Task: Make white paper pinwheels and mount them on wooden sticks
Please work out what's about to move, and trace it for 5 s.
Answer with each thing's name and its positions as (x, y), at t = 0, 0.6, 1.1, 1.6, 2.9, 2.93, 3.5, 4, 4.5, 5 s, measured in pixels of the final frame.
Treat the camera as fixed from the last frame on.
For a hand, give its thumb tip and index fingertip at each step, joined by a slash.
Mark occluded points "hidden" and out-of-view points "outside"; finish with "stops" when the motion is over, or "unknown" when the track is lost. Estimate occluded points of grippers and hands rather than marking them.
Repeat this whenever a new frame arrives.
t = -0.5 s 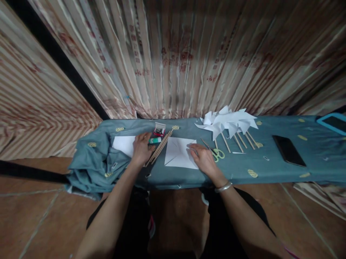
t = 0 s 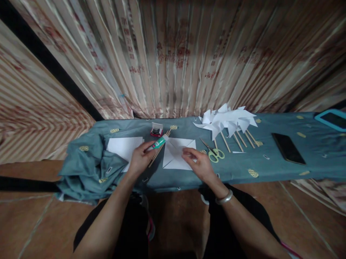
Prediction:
green and white glue stick: (158, 144) (184, 148) (199, 141) (190, 142) (183, 146) (183, 146) (185, 147) (192, 142) (186, 143) (185, 143)
left hand: (157, 149)/(157, 143) (159, 152)/(159, 146) (157, 147)/(161, 139) (182, 170)/(183, 158) stops
right hand: (182, 156)/(180, 150) (188, 144)/(184, 147) (198, 139)/(196, 141) (182, 147)/(185, 146) (179, 151)/(181, 149) (179, 151)/(181, 149) (180, 153)/(181, 151) (185, 146)/(187, 147) (181, 148)/(183, 146) (180, 149)/(183, 147)

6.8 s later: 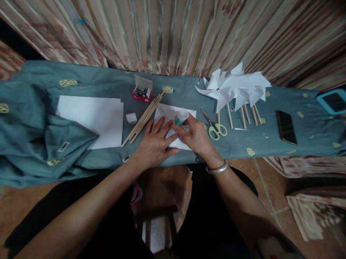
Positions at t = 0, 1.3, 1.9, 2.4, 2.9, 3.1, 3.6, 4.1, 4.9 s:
green and white glue stick: (181, 118) (201, 113) (207, 113) (190, 118) (176, 125) (175, 126) (153, 122) (144, 120) (129, 117)
white glue stick cap: (131, 118) (131, 118) (139, 121) (146, 124) (155, 131) (155, 131) (139, 128) (130, 127) (116, 124)
left hand: (177, 150)/(179, 135) (177, 150)/(179, 135) (161, 133)/(160, 113) (151, 128)/(148, 116) (162, 137)/(158, 126) (161, 137)/(159, 126) (148, 130)/(145, 121) (147, 137)/(147, 124) (172, 149)/(174, 147)
right hand: (173, 125)/(176, 121) (190, 118)/(192, 117) (206, 113)/(206, 112) (192, 117)/(191, 117) (180, 125)/(179, 122) (178, 127)/(178, 123) (174, 129)/(173, 123) (192, 138)/(184, 132) (191, 147)/(186, 141)

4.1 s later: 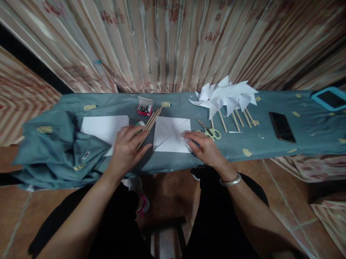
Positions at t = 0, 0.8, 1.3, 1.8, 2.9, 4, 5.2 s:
white paper square with diagonal cuts (pinwheel): (172, 135) (172, 135) (172, 137) (173, 137) (172, 137) (174, 141) (176, 142)
green and white glue stick: (146, 130) (135, 129) stops
white glue stick cap: (136, 136) (125, 135) stops
left hand: (150, 144)/(149, 133) (171, 153)/(173, 152) (171, 160)/(176, 153) (171, 159)/(175, 154) (172, 158)/(175, 155) (159, 145)/(163, 145) (173, 165)/(175, 162)
right hand: (188, 142)/(181, 138) (188, 151)/(183, 145) (180, 147)/(178, 147) (179, 147)/(179, 148) (179, 149)/(169, 142) (194, 142)/(191, 138) (183, 150)/(183, 151)

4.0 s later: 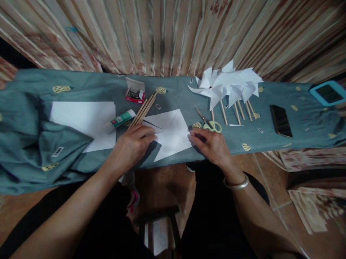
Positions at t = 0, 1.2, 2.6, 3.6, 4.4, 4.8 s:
left hand: (152, 140)/(157, 139) (168, 162)/(171, 159) (169, 162)/(173, 159) (169, 159)/(174, 155) (173, 158)/(174, 154) (173, 157)/(173, 158)
right hand: (192, 136)/(189, 132) (179, 145)/(179, 146) (177, 144)/(171, 140) (187, 133)/(181, 120) (194, 135)/(188, 132) (203, 140)/(192, 132)

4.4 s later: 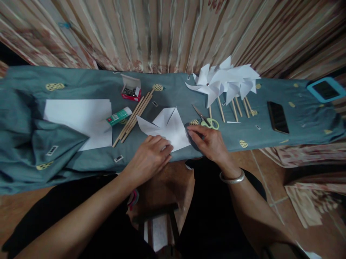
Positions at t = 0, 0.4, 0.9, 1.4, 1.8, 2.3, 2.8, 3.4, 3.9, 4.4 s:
white paper square with diagonal cuts (pinwheel): (167, 130) (169, 130) (177, 134) (178, 133) (176, 134) (175, 131) stops
right hand: (191, 133)/(185, 129) (200, 137)/(189, 129) (198, 148)/(187, 140) (202, 150)/(188, 142) (186, 151)/(184, 153) (182, 140)/(180, 142) (180, 139)/(178, 140) (180, 138)/(178, 140) (179, 138)/(176, 137) (179, 142)/(169, 134)

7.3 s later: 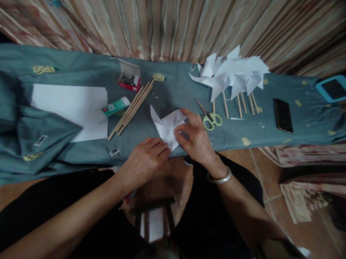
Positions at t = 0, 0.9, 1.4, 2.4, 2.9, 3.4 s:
white paper square with diagonal cuts (pinwheel): (170, 128) (170, 128) (170, 129) (168, 127) (168, 129) (176, 118)
left hand: (168, 155)/(168, 154) (168, 155)/(167, 155) (167, 155)/(168, 154) (154, 165)/(152, 156) (152, 126)/(164, 133) (178, 118)/(178, 118)
right hand: (177, 132)/(174, 134) (174, 132)/(173, 129) (176, 136)/(171, 134) (177, 138)/(168, 134) (178, 135)/(168, 133) (167, 153)/(174, 121)

